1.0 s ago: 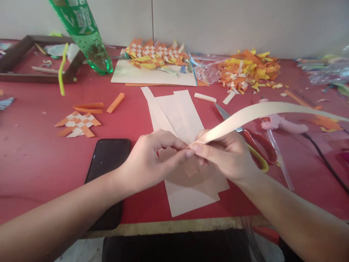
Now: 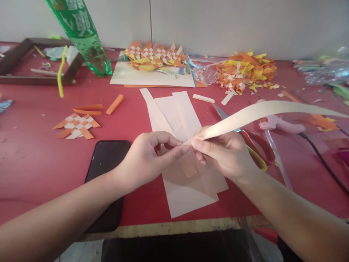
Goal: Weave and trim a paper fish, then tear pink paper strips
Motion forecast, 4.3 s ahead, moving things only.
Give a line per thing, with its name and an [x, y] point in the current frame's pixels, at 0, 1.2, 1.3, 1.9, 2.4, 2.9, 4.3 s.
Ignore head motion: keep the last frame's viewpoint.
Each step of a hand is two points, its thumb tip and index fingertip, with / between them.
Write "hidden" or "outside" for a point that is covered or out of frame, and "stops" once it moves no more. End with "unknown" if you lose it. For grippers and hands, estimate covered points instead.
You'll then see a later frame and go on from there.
long pale pink paper strip: [245, 116] [248, 103] [242, 103] [244, 109] [224, 112] [219, 117] [198, 131]
left hand: [188, 148]/[180, 156] [191, 155]/[187, 165] [190, 154]/[186, 163] [187, 152]/[178, 160] [187, 152]/[178, 160] [192, 157]/[189, 154] [189, 155]/[183, 166]
right hand: [193, 140]/[194, 147] [191, 151]/[193, 157] [191, 149]/[192, 154] [194, 143]/[193, 147] [196, 140]/[197, 144] [191, 146]/[191, 152] [188, 144]/[190, 150]

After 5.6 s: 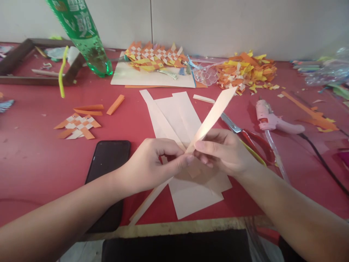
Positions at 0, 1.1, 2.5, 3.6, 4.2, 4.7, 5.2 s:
long pale pink paper strip: [192, 146] [188, 152] [183, 156] [164, 179] [161, 185] [158, 185] [155, 190]
left hand: [193, 158]/[182, 171] [193, 154]/[186, 167] [189, 159]/[188, 162] [192, 154]/[185, 164] [189, 152]/[185, 163] [187, 151]/[182, 162] [188, 154]/[185, 163]
right hand: [192, 143]/[194, 153] [191, 142]/[195, 151] [192, 144]/[194, 151] [191, 144]/[192, 151] [189, 149]/[190, 153] [190, 146]/[193, 152] [190, 150]/[191, 155]

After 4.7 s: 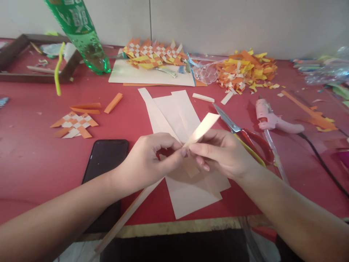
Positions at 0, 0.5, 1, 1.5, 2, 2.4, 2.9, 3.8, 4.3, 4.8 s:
long pale pink paper strip: [155, 185] [153, 191] [151, 193] [150, 194] [147, 196] [145, 195] [208, 166] [214, 188] [218, 206] [220, 197]
left hand: [185, 151]/[181, 161] [186, 153]/[183, 163] [186, 156]/[181, 165] [189, 156]/[182, 165] [186, 156]/[176, 166] [185, 150]/[177, 161] [172, 125]/[169, 127] [184, 143]/[176, 143] [190, 160]/[184, 157] [191, 153]/[184, 156]
right hand: [189, 146]/[191, 151] [189, 150]/[189, 155] [190, 145]/[193, 152] [190, 148]/[192, 153] [198, 134]/[207, 138] [205, 122]/[209, 128] [201, 123]/[197, 133] [188, 144]/[189, 147] [185, 150]/[189, 152] [188, 150]/[192, 152]

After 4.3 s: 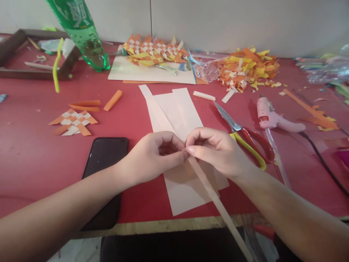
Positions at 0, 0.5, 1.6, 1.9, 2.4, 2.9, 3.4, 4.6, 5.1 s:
long pale pink paper strip: [218, 204] [220, 195] [209, 174] [199, 170] [182, 136] [170, 119] [142, 104] [208, 160] [217, 183]
left hand: [190, 158]/[185, 155] [191, 151]/[184, 155] [185, 135]/[178, 143] [191, 147]/[182, 150] [182, 129]/[174, 136] [183, 128]/[172, 134] [138, 96]/[128, 104] [169, 122]/[165, 108] [183, 137]/[186, 136]
right hand: [186, 148]/[189, 150] [188, 149]/[193, 150] [191, 146]/[196, 149] [189, 146]/[192, 148] [190, 145]/[195, 148] [190, 146]/[194, 149] [199, 145]/[204, 146] [199, 147]/[202, 154] [187, 145]/[179, 158]

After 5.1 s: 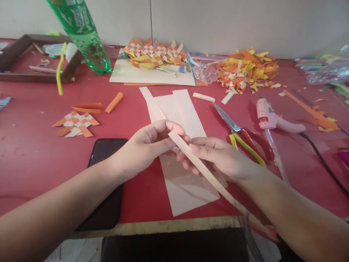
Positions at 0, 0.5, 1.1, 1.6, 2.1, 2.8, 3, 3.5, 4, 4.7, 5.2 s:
long pale pink paper strip: [215, 183] [208, 197] [213, 196] [206, 203] [206, 205] [205, 205] [206, 204] [201, 202] [195, 201] [194, 199] [197, 198]
left hand: [183, 138]/[186, 137] [174, 135]/[174, 130] [191, 147]/[183, 148] [191, 154]/[187, 158] [193, 161]/[189, 158] [192, 155]/[187, 157] [192, 153]/[187, 157] [193, 148]/[187, 154] [192, 146]/[184, 156] [187, 147]/[179, 154] [187, 144]/[179, 154]
right hand: [186, 146]/[179, 159] [184, 145]/[187, 150] [188, 139]/[186, 144] [188, 152]/[192, 156] [190, 154]/[194, 158] [189, 152]/[193, 156] [189, 151]/[194, 156] [189, 144]/[193, 149] [187, 146]/[194, 152] [189, 147]/[196, 154] [191, 142]/[199, 150]

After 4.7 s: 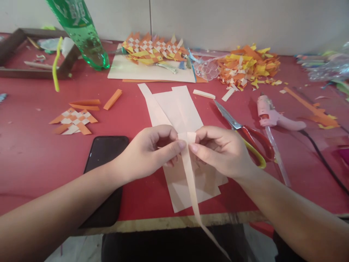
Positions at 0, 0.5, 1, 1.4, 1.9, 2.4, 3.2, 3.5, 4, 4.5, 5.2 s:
long pale pink paper strip: [194, 196] [198, 195] [194, 193] [192, 189] [190, 190] [194, 188] [194, 182] [196, 181] [194, 178] [200, 175] [197, 169]
left hand: [187, 145]/[178, 152] [187, 141]/[179, 151] [186, 141]/[178, 151] [191, 146]/[180, 156] [188, 142]/[178, 152] [187, 140]/[179, 150] [185, 138]/[178, 148] [183, 137]/[178, 146] [189, 143]/[183, 153] [190, 144]/[186, 153] [189, 141]/[183, 154]
right hand: [189, 145]/[196, 151] [191, 139]/[199, 147] [190, 142]/[198, 149] [192, 137]/[200, 147] [190, 140]/[198, 149] [191, 137]/[199, 146] [191, 140]/[199, 148] [191, 139]/[198, 147] [189, 141]/[196, 151] [190, 139]/[199, 149] [190, 137]/[198, 149]

